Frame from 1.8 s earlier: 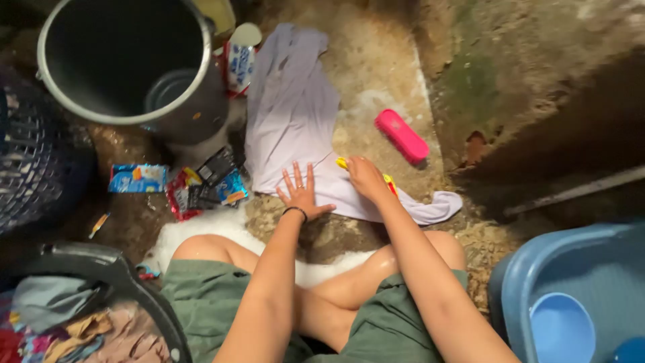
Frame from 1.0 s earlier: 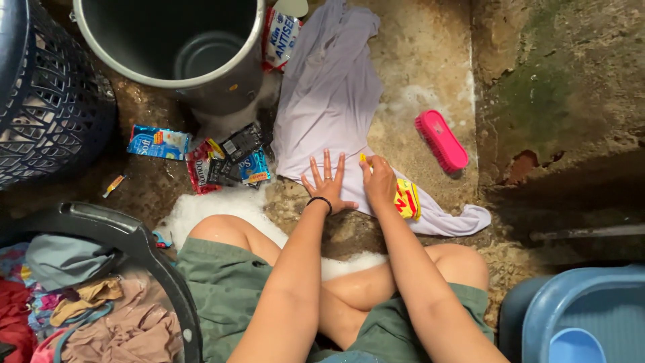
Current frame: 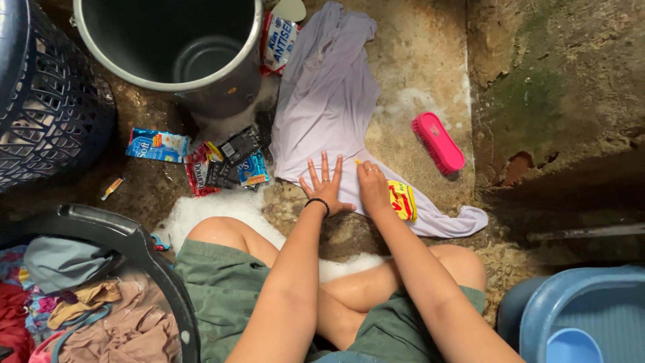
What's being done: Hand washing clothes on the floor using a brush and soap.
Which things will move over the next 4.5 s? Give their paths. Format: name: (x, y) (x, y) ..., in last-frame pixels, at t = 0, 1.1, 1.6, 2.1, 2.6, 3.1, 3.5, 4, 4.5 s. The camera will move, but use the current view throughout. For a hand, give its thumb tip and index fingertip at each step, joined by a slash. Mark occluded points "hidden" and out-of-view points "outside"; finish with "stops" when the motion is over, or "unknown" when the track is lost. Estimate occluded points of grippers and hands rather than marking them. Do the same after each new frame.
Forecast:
pink scrub brush: (437, 143) (437, 143) (437, 143) (437, 143) (437, 143) (437, 143) (440, 146) (381, 168) (372, 173)
yellow soap packet: (399, 199) (412, 209) (409, 211) (407, 213) (406, 211) (412, 212) (469, 211) stops
right hand: (363, 178)/(359, 166) (369, 176)/(371, 174) (365, 190)/(377, 170) (364, 185)/(372, 164) (364, 179)/(371, 159) (371, 195)/(373, 193) (464, 164)/(476, 142) (381, 184)/(371, 160) (370, 185)/(359, 169)

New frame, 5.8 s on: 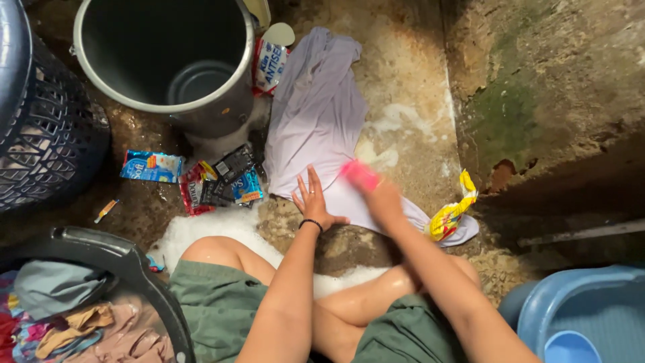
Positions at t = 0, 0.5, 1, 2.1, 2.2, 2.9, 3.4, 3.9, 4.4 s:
lavender long-sleeved shirt: (317, 137) (317, 137) (317, 137) (317, 137) (317, 137) (317, 137) (326, 150) (332, 161) (352, 146)
pink scrub brush: (363, 178) (344, 195) (357, 167) (362, 152) (335, 195) (439, 147) (436, 163) stops
yellow soap packet: (450, 215) (450, 215) (450, 215) (450, 215) (450, 215) (450, 215) (450, 221) (468, 180) (468, 180)
left hand: (347, 222)/(311, 166) (350, 223)/(310, 167) (351, 218)/(303, 168) (348, 221)/(293, 192) (348, 220)/(292, 190) (350, 225)/(292, 191) (318, 217)/(310, 206) (314, 208)/(322, 198) (304, 150)/(304, 148)
right hand: (362, 188)/(348, 173) (350, 208)/(332, 190) (353, 177)/(350, 166) (366, 166)/(367, 162) (335, 196)/(343, 196) (456, 161)/(485, 137) (460, 198)/(471, 193) (375, 248)/(386, 227) (441, 204)/(456, 189)

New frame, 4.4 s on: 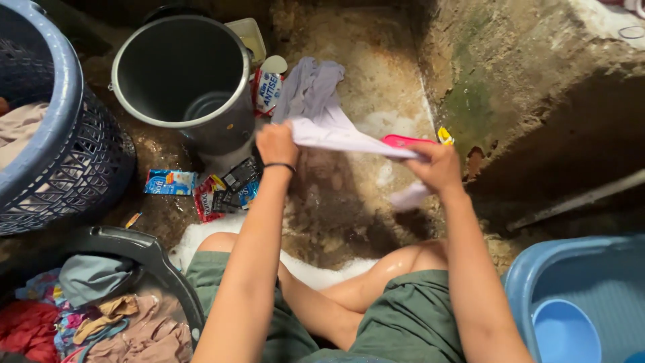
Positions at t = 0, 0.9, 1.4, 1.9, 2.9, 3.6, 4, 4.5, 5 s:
lavender long-sleeved shirt: (322, 123) (320, 155) (313, 151) (309, 147) (309, 147) (309, 147) (309, 147) (309, 147) (306, 156)
pink scrub brush: (407, 142) (407, 142) (407, 142) (378, 116) (340, 147) (343, 141) (373, 108) (382, 80) (419, 116)
left hand: (287, 134)/(287, 133) (325, 107)/(318, 72) (323, 192)/(318, 174) (321, 187)/(308, 165) (325, 189)/(308, 168) (323, 191)/(310, 170) (324, 188)/(310, 166) (324, 185)/(307, 162) (342, 172)/(342, 171)
right hand: (399, 161)/(410, 148) (415, 178)/(418, 178) (415, 178)/(426, 176) (373, 132)/(380, 114) (366, 136)/(372, 145) (369, 137)/(367, 118) (378, 130)/(381, 115) (392, 105)/(401, 84) (374, 139)/(371, 132)

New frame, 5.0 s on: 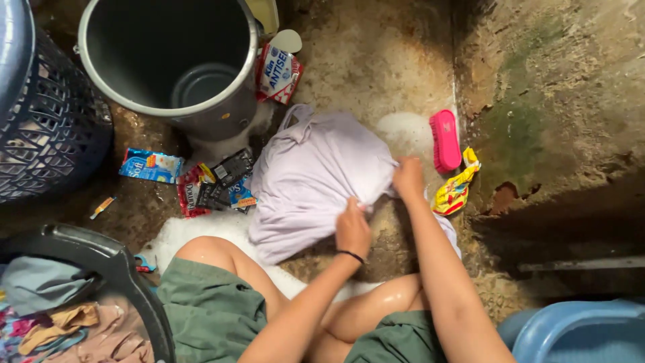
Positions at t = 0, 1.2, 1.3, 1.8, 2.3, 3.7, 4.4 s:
lavender long-sleeved shirt: (321, 179) (375, 201) (376, 197) (402, 157) (393, 89) (353, 147) (353, 147)
yellow soap packet: (456, 189) (456, 189) (456, 189) (456, 189) (456, 189) (414, 243) (408, 249)
left hand: (360, 208)/(359, 206) (359, 178)/(360, 168) (349, 165)/(355, 157) (358, 74)/(350, 87) (388, 54)/(389, 28) (351, 249)/(344, 196) (348, 247)/(343, 194)
right hand: (399, 167)/(398, 158) (446, 147)/(442, 135) (468, 139)/(467, 128) (528, 94)/(531, 89) (508, 66)/(505, 68) (375, 215)/(377, 207) (372, 214)/(371, 204)

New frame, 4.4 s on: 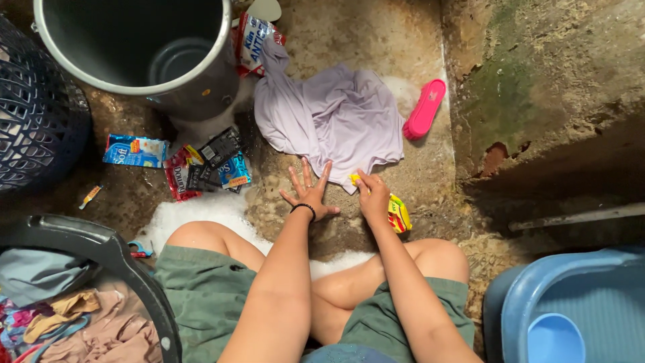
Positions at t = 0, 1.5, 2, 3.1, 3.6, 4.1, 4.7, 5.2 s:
yellow soap packet: (396, 212) (394, 214) (398, 231) (393, 319) outside (403, 353) (412, 307) (419, 244)
left hand: (338, 215)/(330, 163) (339, 215)/(330, 163) (347, 220)/(328, 167) (370, 262)/(358, 258) (371, 273)/(371, 256) (374, 268)/(362, 262) (383, 251)/(372, 251) (407, 236)/(401, 210)
right hand: (359, 180)/(358, 171) (355, 197)/(353, 179) (393, 195)/(395, 186) (371, 263)/(374, 240) (387, 285)/(374, 255) (380, 250)/(375, 237) (386, 224)/(382, 218) (393, 183)/(390, 181)

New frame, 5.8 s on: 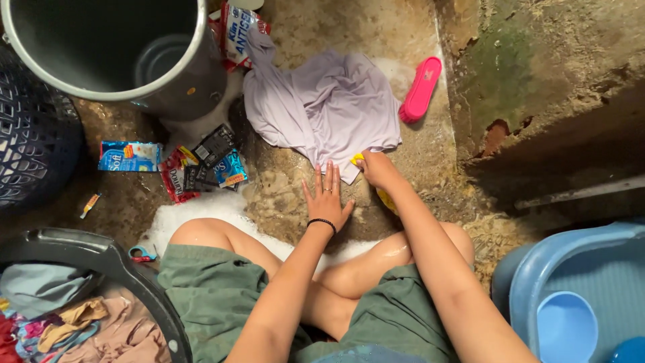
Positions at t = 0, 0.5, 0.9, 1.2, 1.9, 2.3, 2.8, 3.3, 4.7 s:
pink scrub brush: (420, 90) (420, 90) (420, 90) (420, 90) (415, 83) (424, 104) (373, 141) (402, 129) (403, 123)
yellow soap packet: (381, 192) (378, 190) (382, 190) (430, 180) (471, 120) stops
left hand: (352, 202)/(334, 164) (353, 202)/(335, 165) (354, 200)/(335, 164) (353, 202)/(336, 164) (386, 161)/(388, 140) (407, 185)/(412, 162) (345, 197)/(342, 163) (339, 202)/(348, 165) (338, 211)/(353, 169)
right hand: (356, 160)/(362, 161) (359, 160)/(363, 162) (368, 173)/(369, 166) (419, 163)/(424, 158) (408, 97)/(442, 68) (428, 99)/(432, 86) (370, 159)/(364, 135) (387, 143)/(380, 121) (391, 127)/(406, 135)

